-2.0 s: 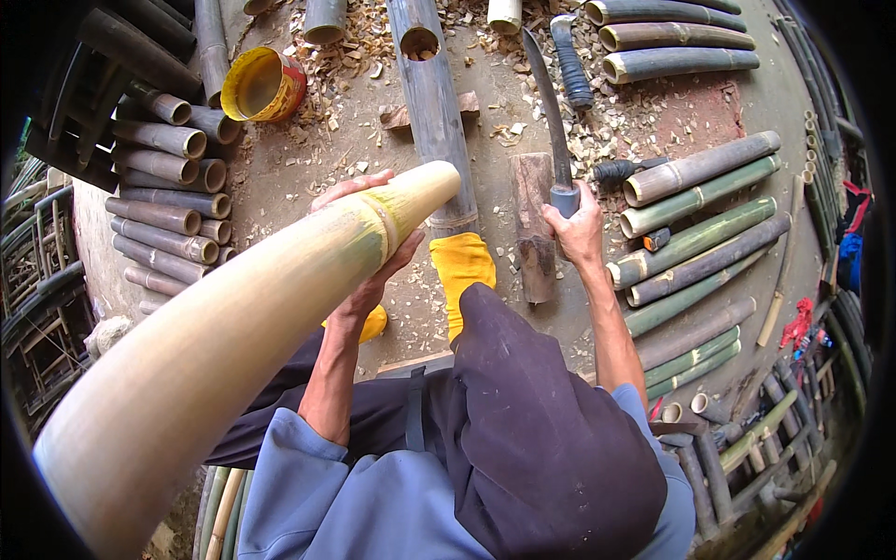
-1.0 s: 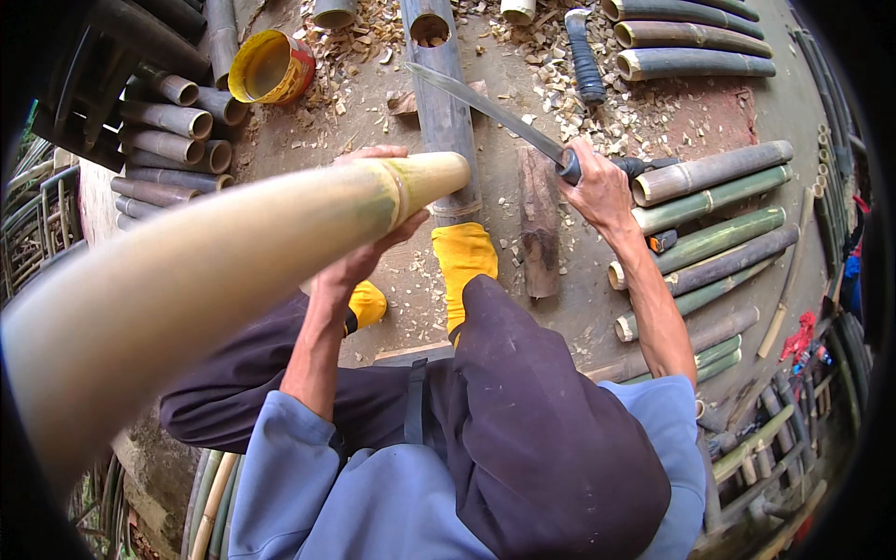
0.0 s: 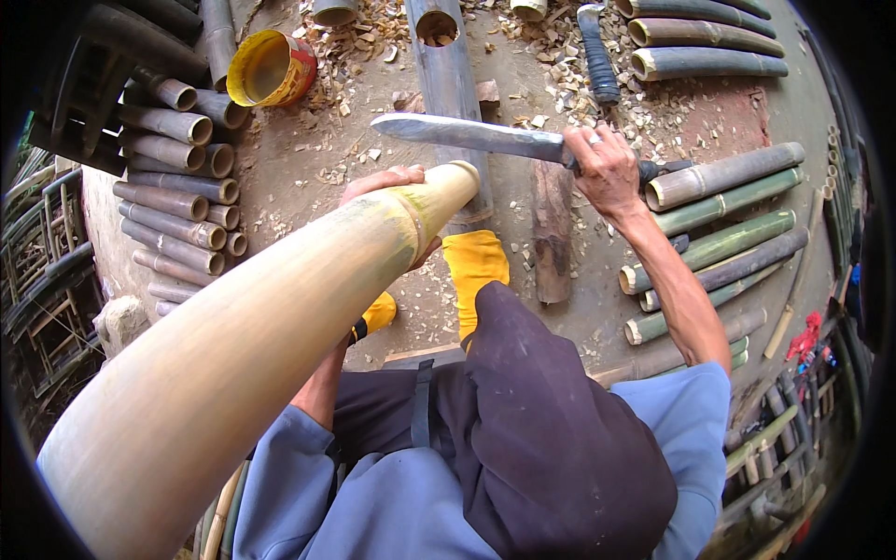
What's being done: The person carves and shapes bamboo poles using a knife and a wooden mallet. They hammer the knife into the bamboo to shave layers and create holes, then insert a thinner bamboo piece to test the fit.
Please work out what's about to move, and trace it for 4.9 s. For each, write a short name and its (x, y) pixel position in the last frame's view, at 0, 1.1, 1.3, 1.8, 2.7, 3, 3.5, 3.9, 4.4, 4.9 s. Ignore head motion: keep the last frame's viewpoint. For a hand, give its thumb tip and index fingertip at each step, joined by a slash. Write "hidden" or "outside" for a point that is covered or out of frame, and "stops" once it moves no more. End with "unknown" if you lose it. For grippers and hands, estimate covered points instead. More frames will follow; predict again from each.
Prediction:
pale shaved bamboo pole: (280, 308) outside (632, 102) (676, 127) (710, 108) stops
long machete: (490, 137) (645, 173) (659, 253) (646, 298) (354, 92) (350, 38) (240, 112) (246, 90) (398, 167) (395, 165)
wooden log mallet: (552, 231) (552, 231) (552, 231) (552, 231) (552, 231) (554, 205) (549, 205) (557, 184) (491, 172) (494, 172)
left hand: (442, 239)/(404, 179) (462, 186)/(434, 120) (565, 241)/(556, 178) (680, 184)/(668, 121) (380, 161)/(372, 159) (336, 110)/(313, 103) (212, 156)/(208, 136) (225, 156)/(221, 153) (357, 178)/(340, 184) (356, 180)/(340, 183)
right hand: (582, 151)/(571, 136) (594, 235)/(606, 237) (611, 286)/(620, 291) (588, 329)/(597, 338) (528, 267)/(577, 236) (531, 250)/(577, 224) (531, 255)/(574, 228) (558, 239)/(602, 202) (507, 227)/(550, 158) (516, 228)/(548, 162)

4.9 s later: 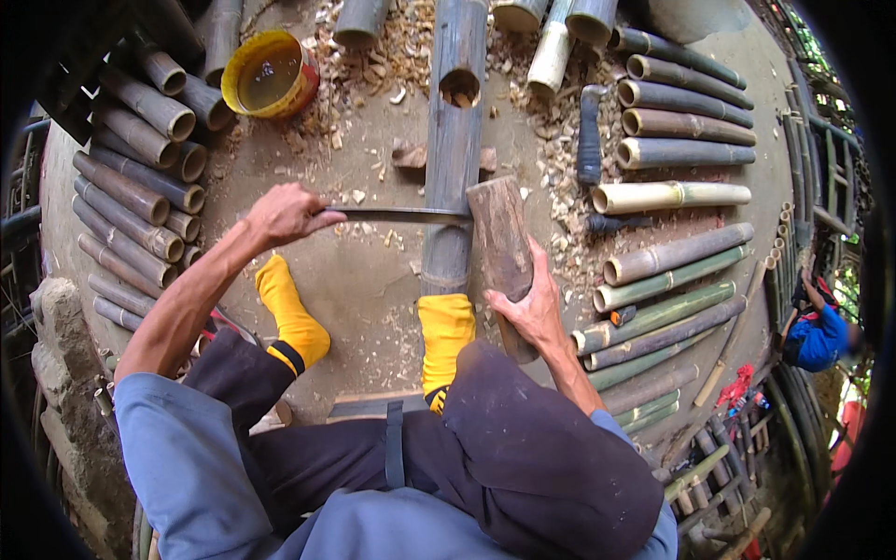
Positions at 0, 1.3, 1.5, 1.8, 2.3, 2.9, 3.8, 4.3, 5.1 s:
long machete: (381, 214) (372, 222) (381, 225) (381, 221) (377, 204) (381, 248) (380, 274) (378, 269) (375, 254)
wooden log mallet: (505, 259) (577, 118) (476, 252) (534, 287) (533, 340) (538, 330) (507, 322) (506, 316) (426, 346)
left hand: (340, 223)/(319, 221) (342, 229)/(317, 223) (349, 229)/(325, 222) (350, 229)/(329, 220) (352, 214)/(332, 204) (332, 283)/(326, 273) (313, 274)/(313, 263) (311, 267)/(312, 255) (310, 253)/(314, 240)
right hand: (495, 298)/(532, 239) (516, 213)/(554, 110) (472, 262)/(503, 176) (508, 309)/(565, 248) (532, 349)/(558, 296) (515, 349)/(549, 317) (493, 343)/(535, 303) (495, 344)/(534, 298) (479, 339)/(462, 306)

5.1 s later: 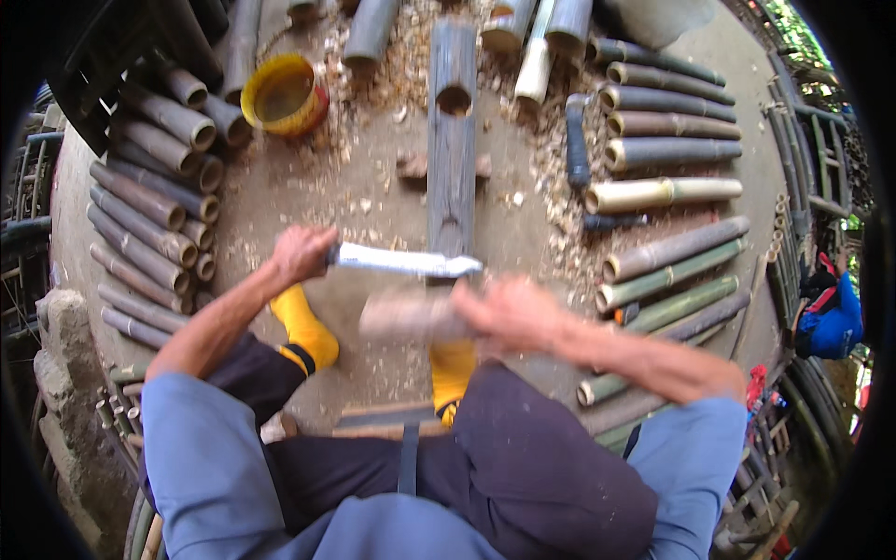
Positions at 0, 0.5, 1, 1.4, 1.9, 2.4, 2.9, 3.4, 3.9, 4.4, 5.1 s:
long machete: (385, 259) (399, 254) (391, 254) (344, 216) (256, 113) (381, 214) stops
wooden log mallet: (434, 316) (445, 403) (462, 291) (554, 325) (555, 337) (533, 264) (517, 262) (518, 258) (490, 195) (483, 161) (619, 31)
left hand: (323, 257)/(327, 244) (331, 251)/(333, 239) (335, 253)/(341, 236) (290, 262)/(278, 243) (206, 152)/(203, 130) (310, 235)/(306, 217) (325, 226)/(319, 214) (327, 222)/(321, 212) (325, 223)/(322, 212) (326, 228)/(325, 216) (333, 233)/(332, 219)
right hand: (488, 333)/(470, 299) (479, 350)/(462, 328) (498, 316)/(500, 261) (537, 355)/(567, 337) (538, 369)/(573, 339) (512, 301)/(567, 238) (506, 293)/(547, 228) (511, 289)/(552, 221) (495, 225)/(503, 134) (491, 196)/(500, 96) (556, 75)/(607, 9)

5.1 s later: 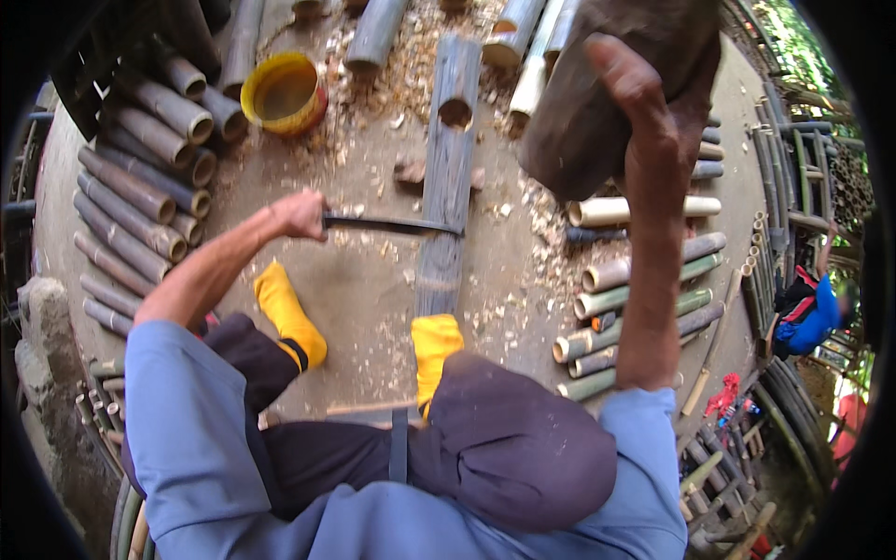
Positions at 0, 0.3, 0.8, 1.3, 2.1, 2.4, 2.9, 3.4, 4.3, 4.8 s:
long machete: (378, 223) (382, 234) (378, 260) (391, 253) (386, 266) (384, 263) (387, 263) (365, 252) (392, 235) (387, 230)
wooden log mallet: (616, 77) (479, 248) (513, 316) (530, 321) (484, 301) (470, 296) (426, 412) (456, 269) (544, 276) (488, 240)
left hand: (327, 237)/(326, 224) (326, 238)/(322, 227) (333, 282)/(328, 262) (321, 253)/(321, 239) (318, 256)/(325, 242) (319, 252)/(325, 239) (327, 248)/(330, 237) (324, 245)/(328, 234) (332, 247)/(330, 233) (331, 240)/(326, 228)
right hand: (556, 116)/(607, 52) (485, 289)/(503, 222) (497, 339)/(534, 315) (507, 349)/(536, 327) (513, 331)/(503, 290) (495, 328)/(477, 288) (480, 360)/(450, 336) (494, 306)/(493, 265) (529, 305)/(572, 254) (501, 285)/(519, 214)

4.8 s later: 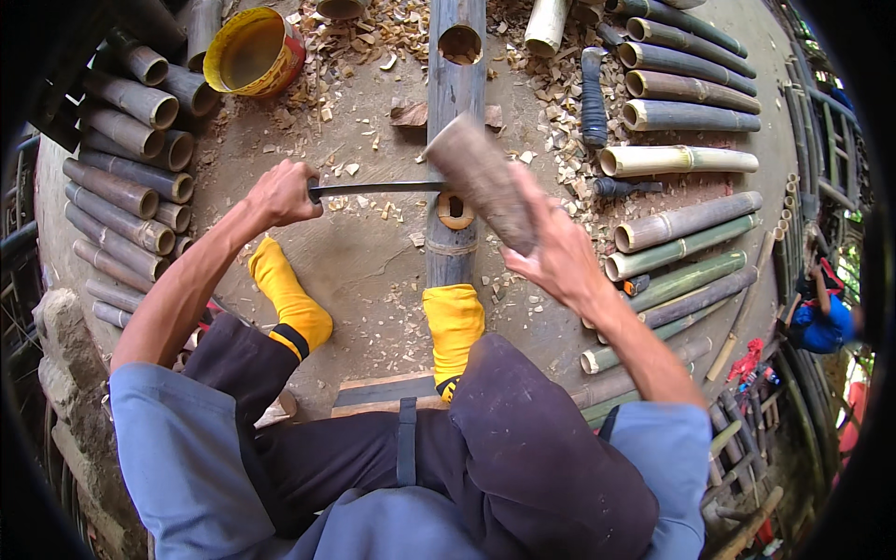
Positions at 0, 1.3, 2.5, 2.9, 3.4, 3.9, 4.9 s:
long machete: (378, 188) (391, 219) (377, 212) (392, 191) (382, 193) (378, 235) (693, 258)
wooden log mallet: (497, 196) (569, 253) (469, 233) (574, 251) (543, 236) (567, 266) (530, 282)
left hand: (314, 208)/(308, 195) (319, 217)/(321, 203) (316, 217)/(318, 206) (325, 216)/(321, 199) (313, 213)/(310, 197) (309, 227)/(313, 214) (411, 242)/(412, 215)
right hand: (515, 250)/(535, 162) (549, 281)/(599, 224) (498, 283)/(505, 217) (557, 282)/(608, 228) (537, 277)/(576, 194) (538, 315)/(594, 264) (654, 298)/(668, 300)

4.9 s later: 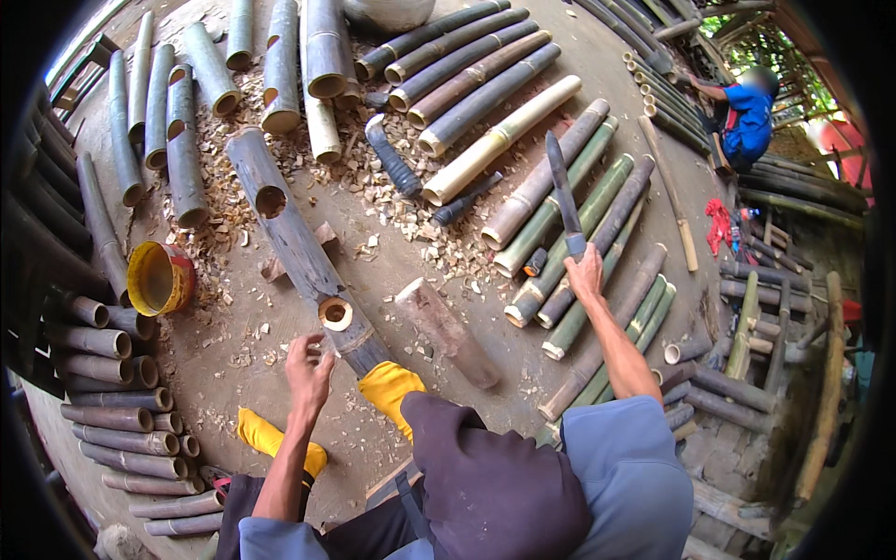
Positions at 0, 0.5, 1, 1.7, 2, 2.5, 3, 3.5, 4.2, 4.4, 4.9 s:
long machete: (566, 200) (537, 190) stops
short curved knife with wrapped handle: (392, 158) (392, 158) (380, 152) (410, 306) (393, 332) (153, 291) (277, 293) (407, 323) (394, 295) (377, 321) (380, 329)
right hand: (565, 257)/(579, 248) (450, 214)/(451, 188) (383, 175)/(391, 159) (417, 334)/(425, 308) (401, 353)/(402, 322) (178, 283)/(173, 274) (288, 313)/(286, 299) (415, 342)/(416, 349) (398, 312)/(403, 310) (394, 337)/(395, 341) (400, 350)/(396, 343)

